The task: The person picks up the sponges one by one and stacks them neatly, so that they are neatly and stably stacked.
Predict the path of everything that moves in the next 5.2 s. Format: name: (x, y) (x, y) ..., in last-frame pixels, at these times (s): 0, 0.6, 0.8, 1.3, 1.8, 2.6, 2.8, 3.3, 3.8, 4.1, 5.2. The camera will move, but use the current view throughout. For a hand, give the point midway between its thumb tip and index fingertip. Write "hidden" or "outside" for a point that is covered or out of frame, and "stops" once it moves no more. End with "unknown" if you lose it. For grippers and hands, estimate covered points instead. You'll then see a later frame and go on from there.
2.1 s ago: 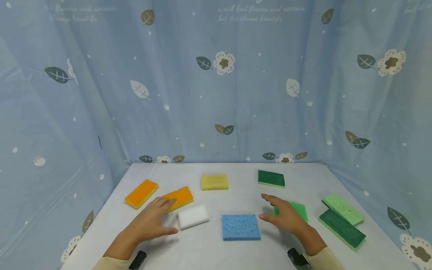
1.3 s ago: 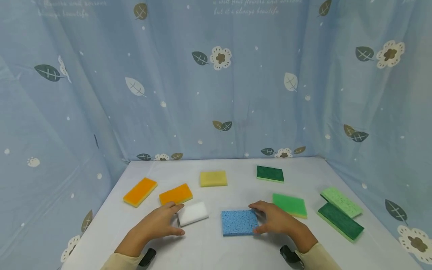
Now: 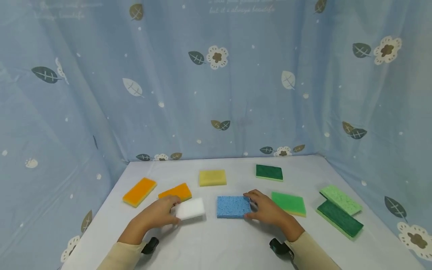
blue sponge: (234, 207) (231, 206) (231, 206) (228, 210) stops
white sponge: (190, 208) (209, 201) (213, 201) (222, 199) (226, 199) (228, 201) stops
left hand: (179, 214) (197, 205) (201, 205) (211, 202) (215, 203) (218, 204) (219, 204) (219, 203) (219, 203) (218, 203) (195, 202)

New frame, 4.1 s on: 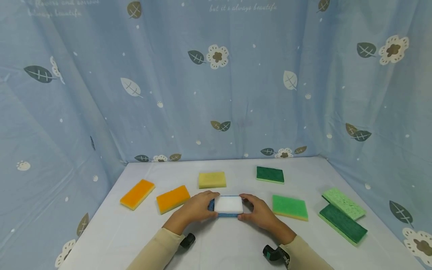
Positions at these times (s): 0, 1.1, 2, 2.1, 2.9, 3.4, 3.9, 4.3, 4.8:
orange and yellow sponge: (173, 199) (173, 199) (173, 199) (173, 199) (174, 198) (173, 199) (177, 195) (182, 193) (191, 192)
left hand: (217, 207) (194, 206) (171, 201) (169, 201) (162, 207) (161, 206) (166, 201) (171, 199) (179, 197)

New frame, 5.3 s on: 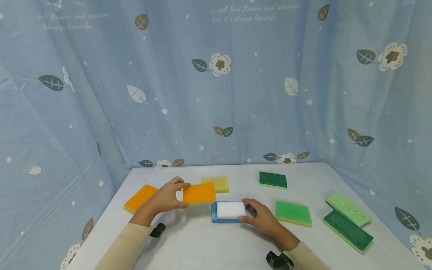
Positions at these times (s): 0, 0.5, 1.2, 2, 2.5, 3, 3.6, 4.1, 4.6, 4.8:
orange and yellow sponge: (199, 194) (207, 194) (219, 198) (226, 203) (229, 203) stops
left hand: (188, 198) (195, 199) (207, 203) (216, 207) (218, 206) (218, 208) (219, 209) (219, 209) (215, 207) (210, 206)

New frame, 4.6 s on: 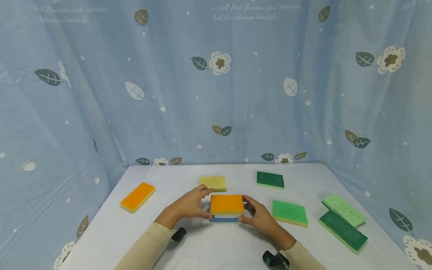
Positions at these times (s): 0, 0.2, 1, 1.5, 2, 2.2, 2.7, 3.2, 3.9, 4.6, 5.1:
orange and yellow sponge: (138, 197) (138, 197) (138, 197) (138, 197) (138, 197) (138, 197) (138, 197) (138, 197) (139, 198) (142, 194) (151, 193)
left hand: (213, 206) (208, 205) (181, 203) (168, 201) (151, 199) (144, 201) (137, 199) (131, 203) (128, 205) (132, 203) (140, 201)

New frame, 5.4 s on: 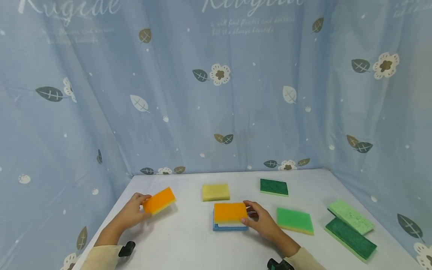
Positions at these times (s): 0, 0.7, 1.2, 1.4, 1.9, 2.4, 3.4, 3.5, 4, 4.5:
orange and yellow sponge: (159, 201) (172, 198) (182, 197) (185, 199) (196, 199) (205, 198) (218, 202) (219, 204) (225, 205) (228, 206)
left hand: (148, 208) (162, 204) (172, 204) (175, 206) (185, 204) (195, 203) (208, 206) (210, 206) (215, 208) (217, 208)

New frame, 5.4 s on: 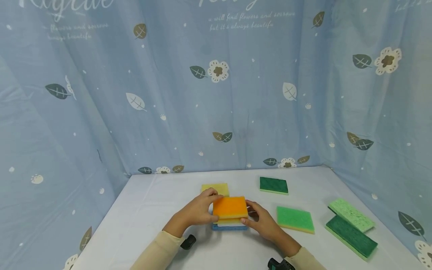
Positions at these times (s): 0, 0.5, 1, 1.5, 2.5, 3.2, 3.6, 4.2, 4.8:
left hand: (220, 210) (220, 210) (221, 210) (219, 210) (207, 190) (208, 192) (208, 194) (205, 193) (209, 191)

